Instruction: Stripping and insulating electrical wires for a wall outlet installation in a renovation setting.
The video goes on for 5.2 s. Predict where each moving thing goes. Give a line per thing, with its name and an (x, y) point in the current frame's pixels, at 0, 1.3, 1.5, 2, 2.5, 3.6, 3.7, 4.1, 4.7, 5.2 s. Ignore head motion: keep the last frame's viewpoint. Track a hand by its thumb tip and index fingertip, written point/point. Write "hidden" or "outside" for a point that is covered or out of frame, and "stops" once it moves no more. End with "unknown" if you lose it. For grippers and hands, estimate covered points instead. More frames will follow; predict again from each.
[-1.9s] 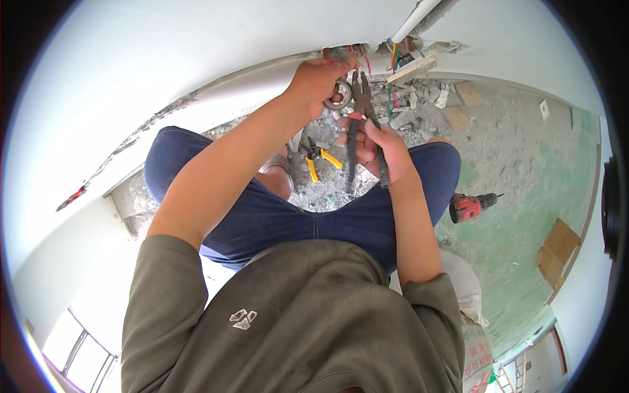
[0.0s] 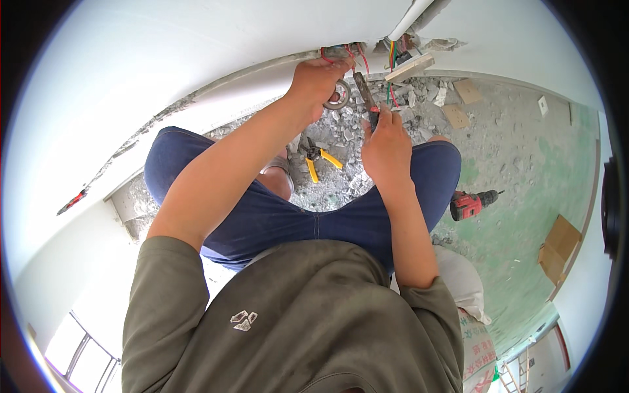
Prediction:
black-handled combination pliers: (370, 101) (369, 102) (366, 101) (360, 94) (359, 95) (360, 95) (361, 93) (364, 89) stops
roll of electrical tape: (336, 95) (338, 95) (338, 93) (341, 102) (329, 84) (327, 92) (330, 93) (333, 94) stops
red electrical wires: (352, 62) (349, 63) (347, 61) (344, 60) (339, 55) (343, 55) stops
left hand: (351, 61)/(349, 71) (339, 57)/(347, 69) (341, 56)/(341, 69) (335, 61)/(344, 66) (322, 50)/(329, 55) (337, 61)/(340, 65) (341, 63)/(343, 66) (346, 64)/(347, 66) (344, 63)/(349, 69) (340, 56)/(346, 62)
right hand: (367, 125)/(384, 108) (367, 120)/(361, 127) (363, 120)/(358, 125) (358, 115)/(354, 120) (357, 115)/(353, 118) (356, 116)/(361, 110) (357, 113)/(363, 106) (359, 110)/(365, 103) (367, 115)/(369, 107) (367, 114)/(370, 119)

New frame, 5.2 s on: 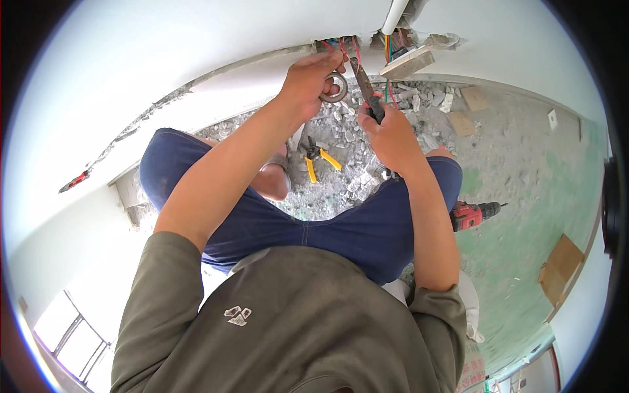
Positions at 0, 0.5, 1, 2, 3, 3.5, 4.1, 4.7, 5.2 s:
black-handled combination pliers: (367, 88) (368, 87) (368, 88) (369, 92) (367, 93) (376, 98) (375, 99) (362, 99) (353, 95)
left hand: (338, 53)/(345, 60) (340, 51)/(345, 59) (342, 48)/(343, 56) (348, 56)/(349, 60) (351, 54)/(357, 61) stops
right hand: (363, 112)/(367, 118) (369, 112)/(377, 103) (370, 109)/(378, 97) (365, 116)/(369, 109) (364, 113)/(355, 121) (377, 124)/(388, 118) (372, 121)/(378, 129) (357, 119)/(350, 125) (358, 109)/(338, 117)

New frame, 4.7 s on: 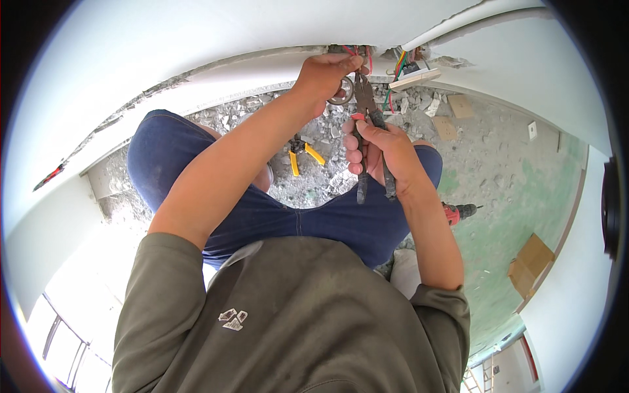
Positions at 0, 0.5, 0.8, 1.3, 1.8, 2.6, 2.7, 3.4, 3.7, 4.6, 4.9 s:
black-handled combination pliers: (367, 105) (362, 102) (364, 103) (351, 93) (350, 99) (368, 110) (364, 112) (373, 127) (383, 123) (383, 102) (382, 98)
left hand: (360, 59)/(363, 66) (361, 59)/(362, 64) (359, 55)/(369, 61) (360, 54)/(367, 64) (358, 56)/(365, 66) (355, 51)/(361, 60) (353, 49)/(358, 57) (354, 49)/(355, 56) (363, 52)/(367, 60) (375, 58)/(381, 68) (376, 60)/(380, 69)
right hand: (360, 124)/(351, 129) (365, 117)/(345, 122) (363, 119)/(341, 121) (352, 104)/(341, 96) (353, 117)/(326, 109) (364, 136)/(368, 133) (360, 136)/(362, 134) (375, 150)/(368, 144) (388, 147)/(381, 139) (386, 131)/(399, 124) (384, 128)/(397, 122)

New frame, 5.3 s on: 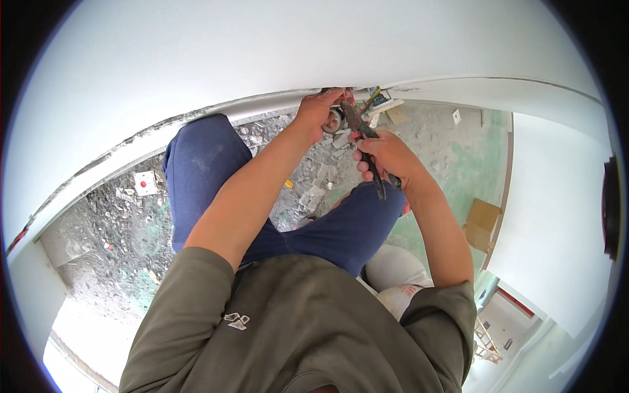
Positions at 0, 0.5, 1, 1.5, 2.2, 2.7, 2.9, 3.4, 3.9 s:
black-handled combination pliers: (359, 126) (362, 114) (367, 138) (361, 158) (349, 153) (328, 158) (339, 147) (348, 137) (340, 131)
roll of electrical tape: (332, 120) (334, 119) (333, 121) (325, 128) (289, 161) (271, 178) stops
left hand: (342, 88)/(347, 95) (342, 89)/(345, 96) (344, 88)/(346, 97) (332, 108)/(329, 106) (264, 165)/(262, 159) (313, 115)/(315, 118) (328, 102)/(333, 101) (336, 87)/(344, 91) (335, 86)/(343, 91)
right hand: (359, 144)/(359, 145) (390, 131)/(363, 122) (376, 158)/(358, 147) (357, 176)/(356, 173) (338, 167)/(331, 161) (325, 178)/(330, 169) (332, 169)/(332, 161) (339, 159)/(337, 154) (337, 152)/(343, 144)

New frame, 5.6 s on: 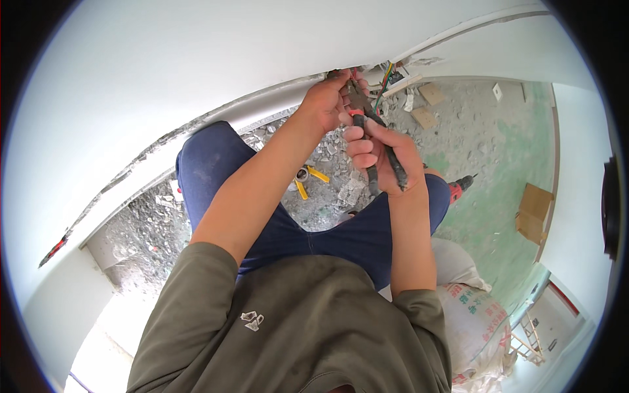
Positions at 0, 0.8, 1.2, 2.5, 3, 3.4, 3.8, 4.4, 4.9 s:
black-handled combination pliers: (362, 106) (379, 99) (375, 99) (356, 110) (376, 120) (374, 104) (374, 107) (371, 108) (355, 113)
right hand: (372, 121)/(347, 120) (397, 128)/(403, 100) (395, 124)/(402, 101) (368, 131)/(347, 130) (378, 149)/(383, 137) (392, 128)/(399, 108) (389, 133)/(403, 109) (387, 138)/(394, 126) (346, 142)/(343, 139)

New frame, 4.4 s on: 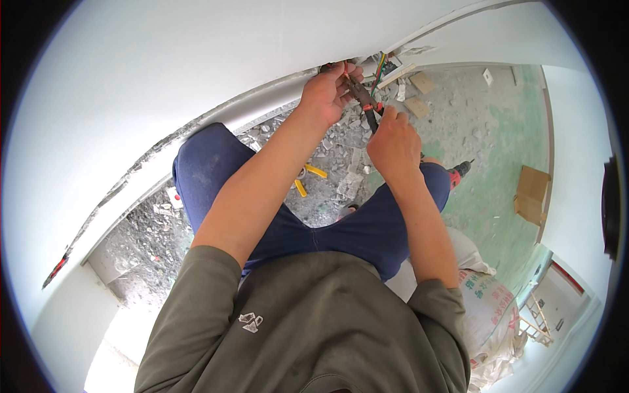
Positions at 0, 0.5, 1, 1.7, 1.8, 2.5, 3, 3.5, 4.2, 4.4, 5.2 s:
black-handled combination pliers: (367, 100) (352, 106) (354, 109) (370, 98) (369, 97) (363, 102) (379, 93) (375, 91) (374, 96) (366, 99) (360, 106)
right hand: (384, 129)/(391, 117) (345, 136)/(341, 133) (359, 132)/(346, 129) (378, 119)/(374, 122) (379, 117)/(375, 119) (385, 116)/(359, 125) (396, 121)/(400, 103) (397, 115)/(403, 107) (385, 116)/(380, 123) (381, 115)/(363, 122) (369, 121)/(351, 126)

